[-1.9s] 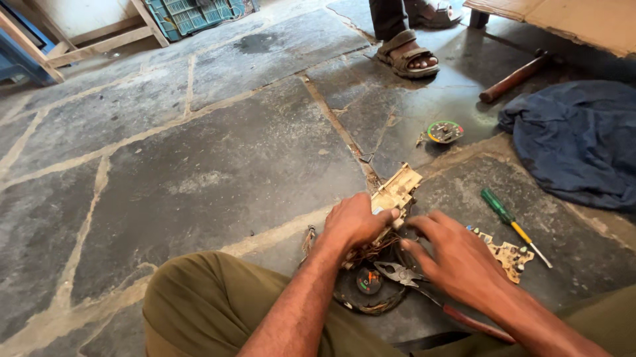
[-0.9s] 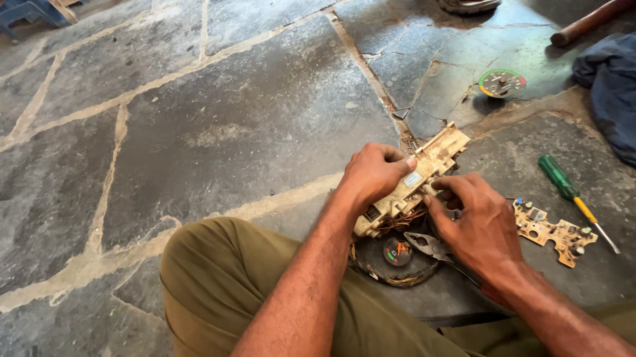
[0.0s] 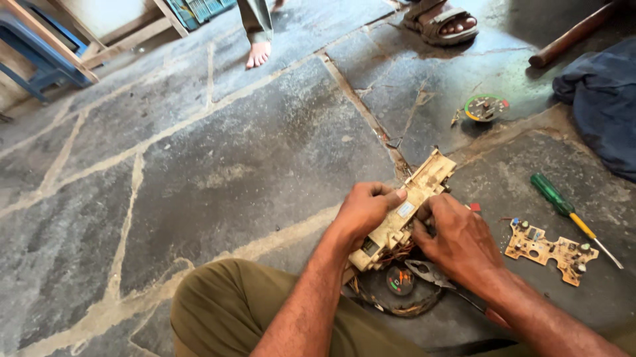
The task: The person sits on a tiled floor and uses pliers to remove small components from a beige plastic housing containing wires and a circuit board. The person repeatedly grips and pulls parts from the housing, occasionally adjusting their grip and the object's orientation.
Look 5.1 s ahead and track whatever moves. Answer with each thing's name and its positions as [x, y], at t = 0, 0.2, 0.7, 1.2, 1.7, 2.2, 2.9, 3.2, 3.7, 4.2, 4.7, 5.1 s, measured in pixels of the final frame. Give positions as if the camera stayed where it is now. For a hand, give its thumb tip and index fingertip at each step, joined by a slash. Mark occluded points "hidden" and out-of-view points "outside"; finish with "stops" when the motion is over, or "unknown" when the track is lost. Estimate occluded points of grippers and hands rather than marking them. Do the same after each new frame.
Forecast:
beige plastic housing with wires: [403, 212] [404, 209] [408, 194] [397, 207] [395, 207] [403, 209] [399, 189] [400, 188] [397, 186] [393, 191] [394, 196] [391, 196]
red-handled pliers: [453, 288] [453, 288] [453, 288] [451, 297] [443, 291] [441, 295] [464, 263] [447, 257] [427, 268] [413, 267] [431, 251] [429, 248]
left hand: [404, 192]/[399, 201] [405, 189]/[400, 198] [416, 200]/[393, 180] [413, 228]/[384, 188] [404, 232]/[376, 186] [406, 239]/[385, 186] [395, 217]/[383, 165] [400, 211]/[383, 158] [380, 203]/[387, 167] [379, 206]/[380, 174] [381, 213]/[384, 178] [380, 211]/[379, 177]
right hand: [415, 224]/[428, 215] [417, 223]/[428, 213] [424, 232]/[424, 209] [445, 275]/[466, 269] [474, 320]/[466, 285] [469, 311]/[462, 280] [464, 286]/[470, 283] [449, 280]/[442, 280] [461, 278]/[421, 283] [444, 278]/[414, 286] [435, 278]/[435, 286] [449, 285]/[452, 267]

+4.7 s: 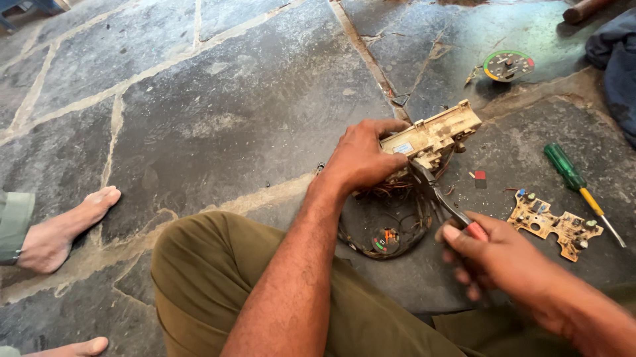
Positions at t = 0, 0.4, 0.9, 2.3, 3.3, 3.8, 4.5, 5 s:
red-handled pliers: [447, 204] [447, 200] [440, 217] [441, 202] [442, 202] [441, 216] [441, 208] [440, 209]
right hand: [448, 234]/[446, 242] [462, 240]/[467, 223] [460, 227]/[437, 247] [440, 233]/[446, 247] [440, 231]/[452, 240] [452, 231]/[436, 241] [466, 216]/[436, 233] [457, 220]/[439, 239]

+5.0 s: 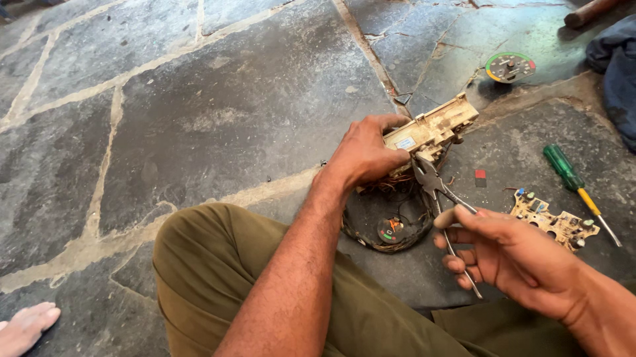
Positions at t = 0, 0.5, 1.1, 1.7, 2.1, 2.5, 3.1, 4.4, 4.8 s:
red-handled pliers: [444, 199] [448, 196] [443, 201] [442, 197] [443, 199] [443, 199] [439, 198] [446, 215] [444, 217]
left hand: [401, 153]/[405, 119] [400, 154]/[405, 120] [401, 155]/[405, 120] [403, 155]/[412, 121] [402, 155]/[412, 122] [402, 156]/[410, 120] [402, 156]/[407, 120] [408, 160]/[396, 141] [408, 161]/[393, 143]
right hand: [461, 210]/[442, 229] [449, 232]/[464, 224] [458, 214]/[434, 230] [468, 202]/[436, 220] [468, 205]/[438, 223] [462, 207]/[437, 226] [439, 231]/[454, 233] [448, 212]/[465, 210] [445, 212]/[463, 212]

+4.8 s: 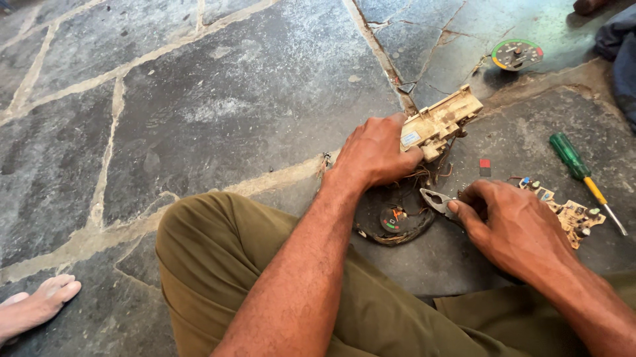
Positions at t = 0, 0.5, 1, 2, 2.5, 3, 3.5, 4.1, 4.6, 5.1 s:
red-handled pliers: [449, 209] [467, 216] [456, 205] [453, 201] [452, 198] [447, 201] [447, 199] [445, 194] [440, 200] [446, 203]
left hand: [413, 151]/[397, 134] [421, 152]/[412, 110] [411, 151]/[414, 117] [414, 120]/[412, 115] [415, 121]/[415, 117] [417, 120]/[413, 119] [417, 120]/[410, 128] stops
right hand: [450, 204]/[468, 204] [458, 255]/[476, 205] [478, 233]/[482, 205] [473, 219]/[453, 216] [464, 220]/[454, 218] [456, 223]/[445, 222] [467, 214]/[442, 215] [444, 225]/[452, 204] [461, 210]/[424, 213] [468, 215]/[440, 224]

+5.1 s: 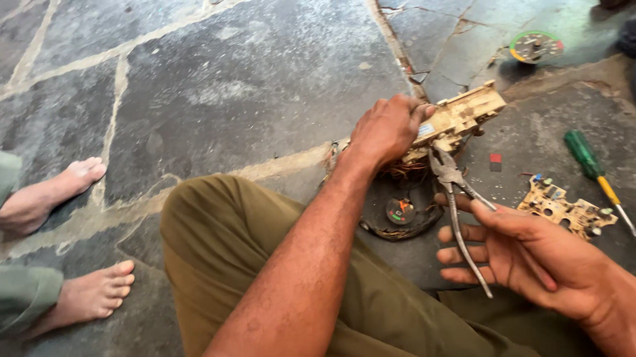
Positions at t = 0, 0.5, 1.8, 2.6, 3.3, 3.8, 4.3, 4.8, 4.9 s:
left hand: [432, 108]/[426, 117] [431, 109]/[425, 116] [431, 107]/[425, 115] [451, 134]/[428, 108] [441, 116]/[428, 115] stops
right hand: [481, 205]/[451, 214] [479, 209]/[455, 220] [453, 219]/[464, 194] [468, 214]/[451, 229] [456, 226]/[466, 206] [468, 216]/[453, 224] [478, 210]/[448, 224] [455, 224]/[465, 237] [464, 219]/[453, 233]

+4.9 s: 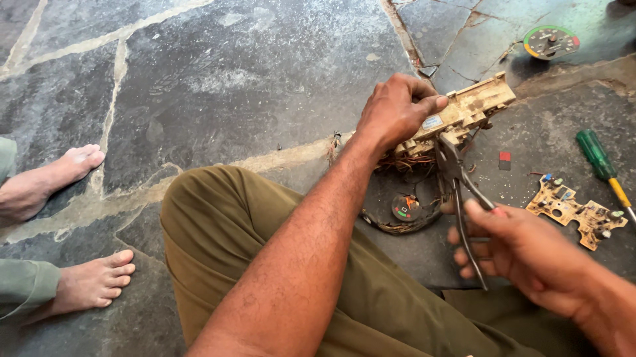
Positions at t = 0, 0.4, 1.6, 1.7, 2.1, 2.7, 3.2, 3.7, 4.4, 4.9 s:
right hand: [468, 206]/[456, 221] [475, 200]/[440, 209] [477, 202]/[446, 217] [471, 207]/[458, 226] [463, 208]/[467, 228] [462, 211]/[479, 228] [471, 195]/[440, 214] [460, 208]/[463, 225] [451, 209]/[471, 233] [468, 200]/[438, 218]

